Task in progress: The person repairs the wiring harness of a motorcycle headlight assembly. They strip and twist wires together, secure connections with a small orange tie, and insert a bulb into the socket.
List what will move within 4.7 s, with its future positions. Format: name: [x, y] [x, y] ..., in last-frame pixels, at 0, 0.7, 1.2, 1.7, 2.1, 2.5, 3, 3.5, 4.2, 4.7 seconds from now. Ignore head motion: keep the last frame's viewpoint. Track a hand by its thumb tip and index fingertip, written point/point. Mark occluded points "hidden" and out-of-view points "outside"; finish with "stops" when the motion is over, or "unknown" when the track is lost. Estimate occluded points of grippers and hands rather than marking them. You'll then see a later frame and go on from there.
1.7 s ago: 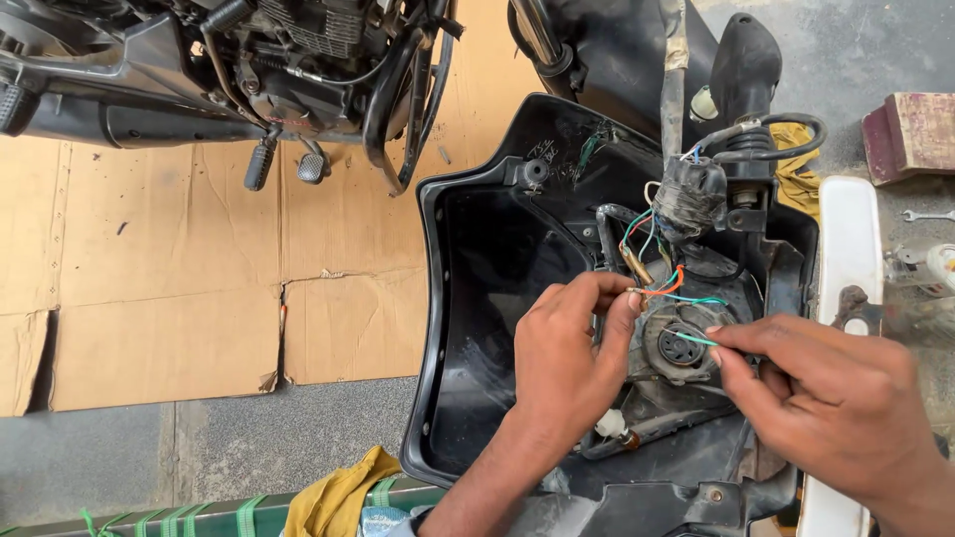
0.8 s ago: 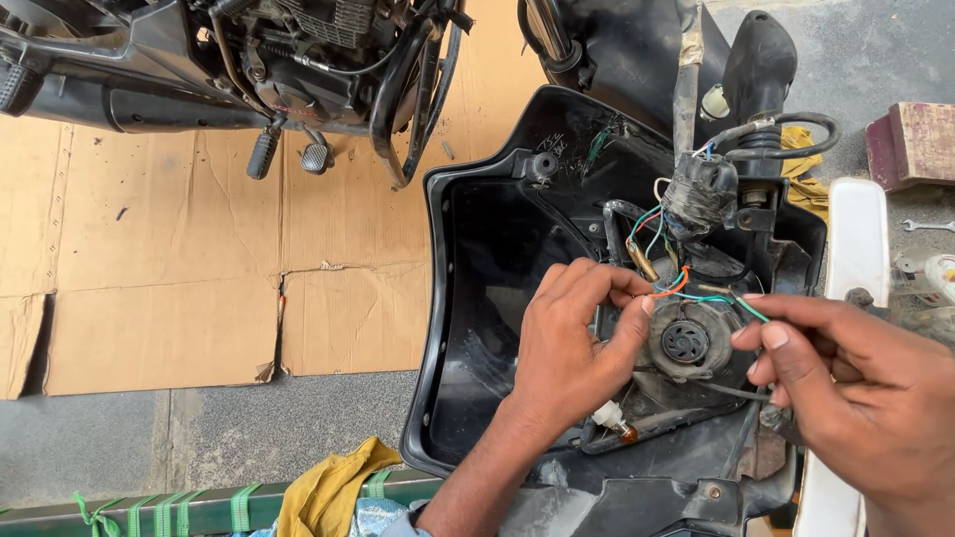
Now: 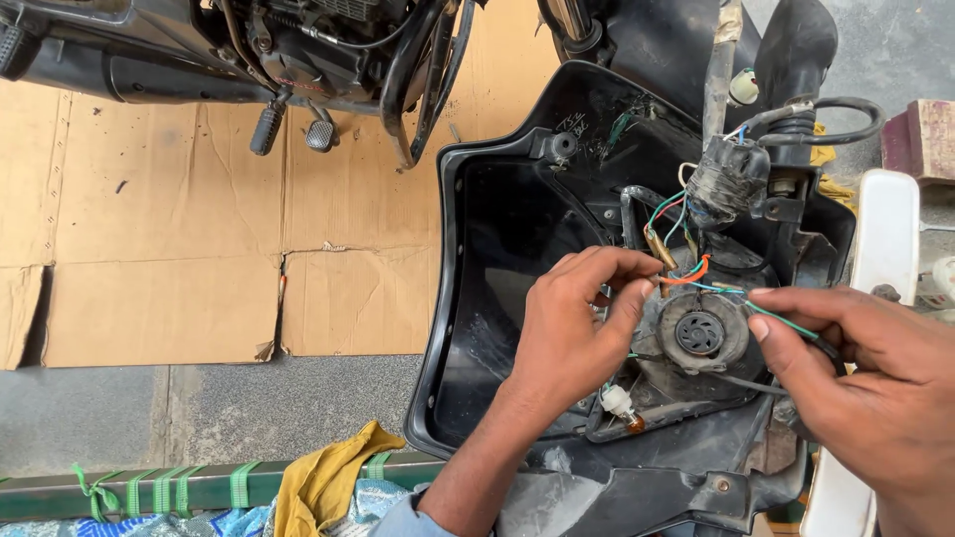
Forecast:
green wire with black sleeve: [773, 315] [811, 280] [780, 299] [766, 304] [764, 308] [770, 300] [813, 320] [763, 329] [752, 312] [728, 314]
left hand: [645, 287]/[653, 268] [641, 302]/[638, 281] [665, 300]/[644, 290] [664, 302]/[659, 284] [653, 302]/[652, 275] [627, 298]/[633, 270] [696, 326]/[684, 301] [656, 319]/[666, 307] [645, 311]/[642, 292] [620, 306]/[617, 292]
right hand: [762, 324]/[765, 290] [818, 287]/[837, 271] [765, 302]/[767, 276] [770, 314]/[772, 276] [770, 315]/[771, 283] [783, 307]/[789, 294] [828, 319]/[845, 310] [774, 323]/[786, 319] [774, 317]/[776, 304] [743, 316]/[746, 306]

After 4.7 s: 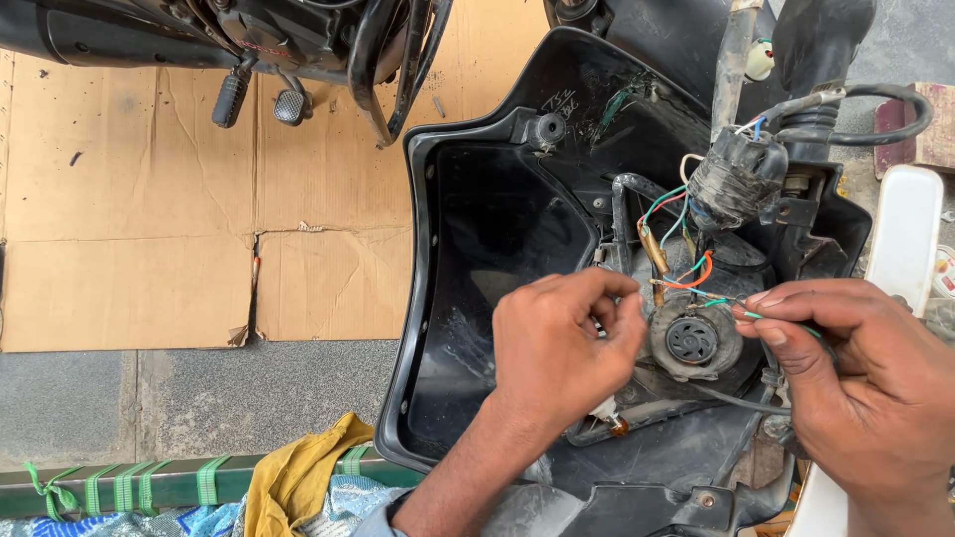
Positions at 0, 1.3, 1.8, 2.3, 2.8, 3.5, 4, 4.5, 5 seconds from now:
green wire with black sleeve: [757, 315] [753, 341] [763, 334] [770, 328] [745, 336] [727, 348] [735, 344] [734, 339] [721, 353]
short green wire: [715, 303] [726, 312] [725, 311] [717, 315] [718, 313] [731, 322] [741, 322] [730, 329] [720, 347]
left hand: [638, 303]/[635, 288] [699, 334]/[682, 320] [694, 320]/[687, 314] [681, 332]/[673, 322] [679, 333]/[678, 319] [695, 345]/[698, 325] [709, 350]/[713, 330] [702, 345]/[703, 328] [703, 367]/[695, 354]
right hand: [773, 318]/[777, 307] [779, 341]/[780, 327] [784, 338]/[787, 322] [787, 335]/[792, 319] [761, 342]/[760, 329] [745, 349]/[755, 339] [768, 350]/[759, 335] [765, 339]/[744, 326] [748, 355]/[741, 340]

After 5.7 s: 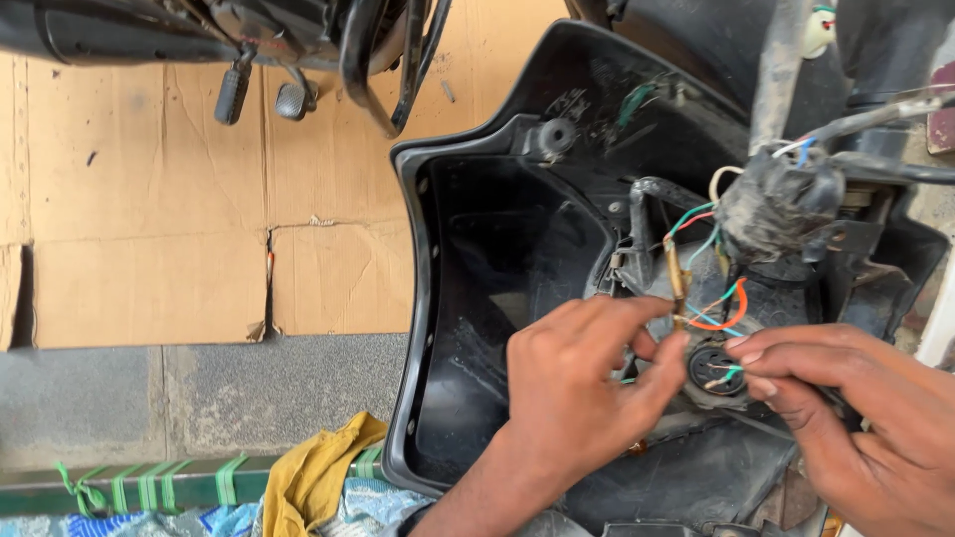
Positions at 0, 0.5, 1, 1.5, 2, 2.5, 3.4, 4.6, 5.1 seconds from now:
green wire with black sleeve: [733, 368] [729, 357] [731, 357] [718, 373] [712, 375] [715, 374] [712, 371] [716, 374] [720, 373]
short green wire: [728, 376] [721, 367] [723, 370] [710, 361] [705, 365] [709, 366] [709, 366] [714, 371] [719, 370]
left hand: [678, 340]/[664, 313] [663, 335]/[658, 317] [697, 395]/[686, 377] [673, 381]/[659, 376] [677, 387]/[662, 381] [679, 386]/[669, 379] [682, 389]/[678, 378] [694, 379]/[681, 379] [700, 371]/[687, 369]
right hand: [763, 371]/[757, 355] [757, 356]/[756, 346] [754, 356]/[754, 341] [741, 373]/[741, 363] [749, 371]/[742, 362] [757, 365]/[747, 361] [773, 378]/[741, 352] [754, 361]/[741, 358] [760, 370]/[743, 359]

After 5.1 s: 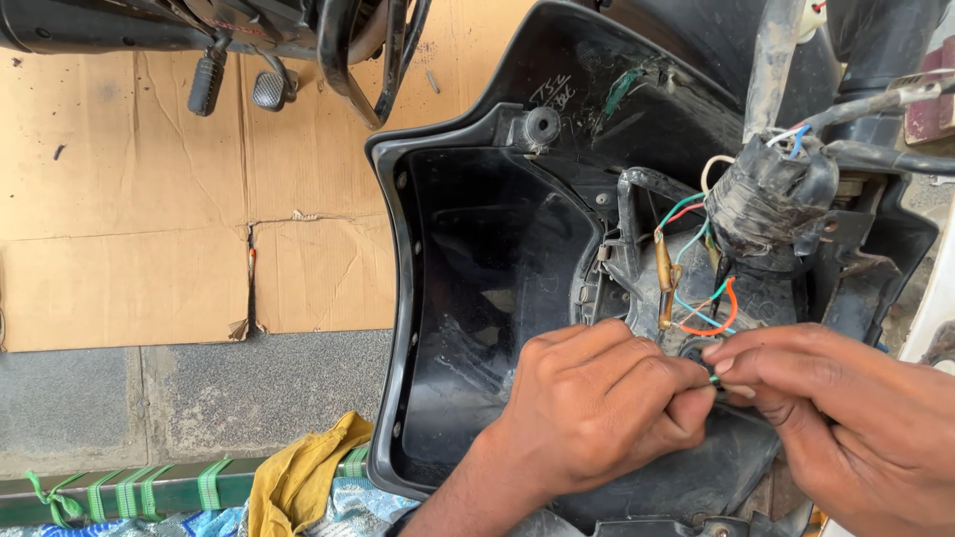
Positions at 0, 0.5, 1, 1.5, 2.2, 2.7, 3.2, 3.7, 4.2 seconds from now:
green wire with black sleeve: [715, 380] [711, 377] [714, 377] [708, 373] [713, 380] [719, 375] [746, 372] [738, 377] [741, 367]
left hand: [694, 380]/[681, 379] [686, 382]/[671, 382] [682, 382]/[686, 377] [674, 374]/[683, 372] [673, 373]/[680, 366] [675, 379]/[691, 370] [728, 399]/[727, 370] [720, 384]/[720, 366] [701, 377]/[703, 353]
right hand: [754, 376]/[737, 365] [740, 374]/[739, 358] [735, 377]/[736, 359] [735, 377]/[737, 356] [751, 389]/[735, 357] [742, 384]/[738, 354] [760, 374]/[758, 351] [766, 383]/[771, 357] [760, 363]/[776, 352]

